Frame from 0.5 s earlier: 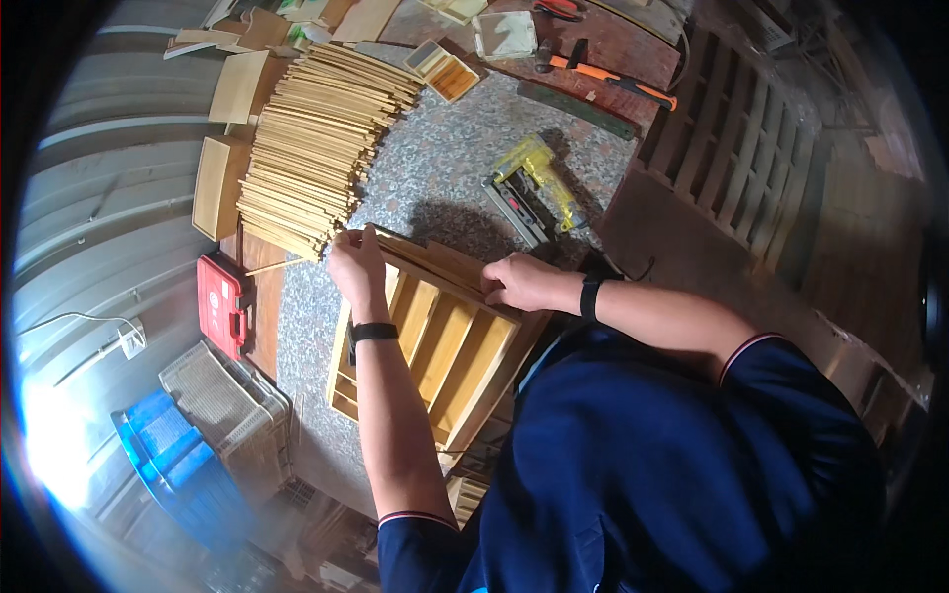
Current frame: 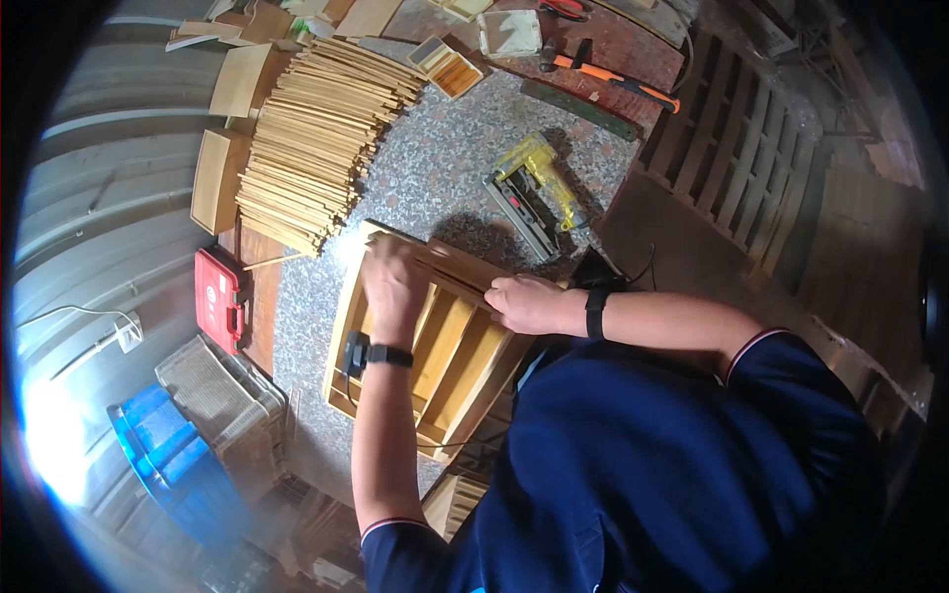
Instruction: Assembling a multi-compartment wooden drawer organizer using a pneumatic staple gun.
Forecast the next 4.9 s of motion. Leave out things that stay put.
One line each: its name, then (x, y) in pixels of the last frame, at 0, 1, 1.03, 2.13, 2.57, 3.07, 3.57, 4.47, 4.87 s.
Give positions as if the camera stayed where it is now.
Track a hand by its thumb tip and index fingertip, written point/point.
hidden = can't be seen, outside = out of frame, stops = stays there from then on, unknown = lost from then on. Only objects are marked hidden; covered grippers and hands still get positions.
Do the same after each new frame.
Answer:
yellow pneumatic staple gun: (534, 190) (544, 267) (549, 270) (532, 249) (452, 228) (435, 226) (479, 245) (535, 202) (543, 205)
left hand: (422, 264)/(415, 255) (490, 314)/(493, 304) (489, 313)/(492, 304) (477, 310)/(482, 294) (373, 253)/(379, 237) (376, 255)/(378, 246) (375, 253)/(376, 243) (339, 327)/(323, 320) (396, 421)/(394, 422)
right hand: (502, 315)/(501, 307) (526, 253)/(543, 257) (531, 261)/(547, 266) (515, 244)/(531, 247) (429, 220)/(446, 226) (411, 222)/(429, 224) (460, 245)/(478, 247) (528, 201)/(546, 203) (472, 298)/(475, 284)

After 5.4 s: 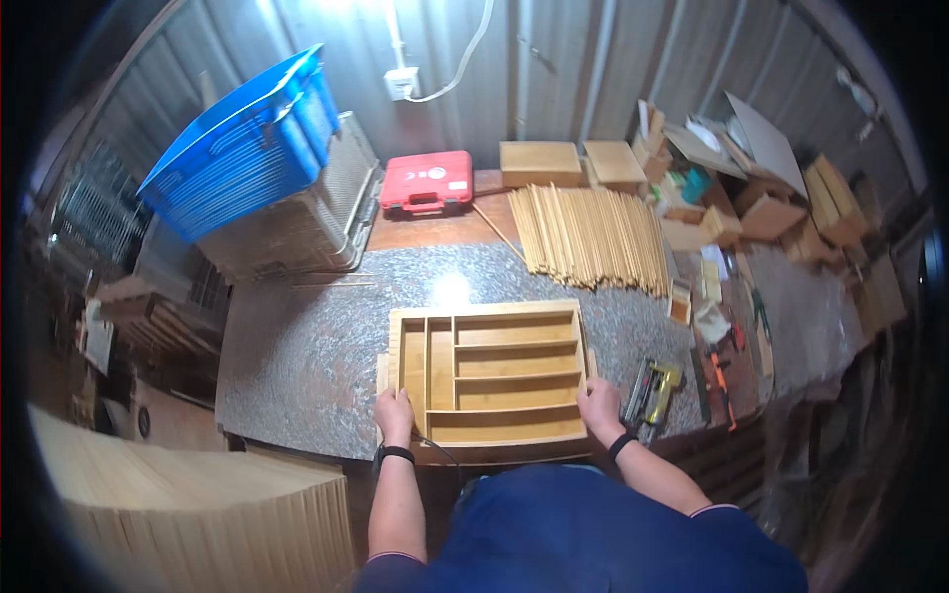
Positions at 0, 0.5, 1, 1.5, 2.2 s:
wooden drawer organizer: (492, 377) (500, 362) (441, 469) outside outside
thin wooden strip: (581, 363) (552, 379) (508, 402) (444, 573) outside
left hand: (403, 390)/(398, 394) (408, 396)/(405, 400) (409, 525)/(406, 520) outside outside
right hand: (583, 393)/(588, 395) (604, 359)/(601, 345) (541, 459)/(518, 440) outside outside

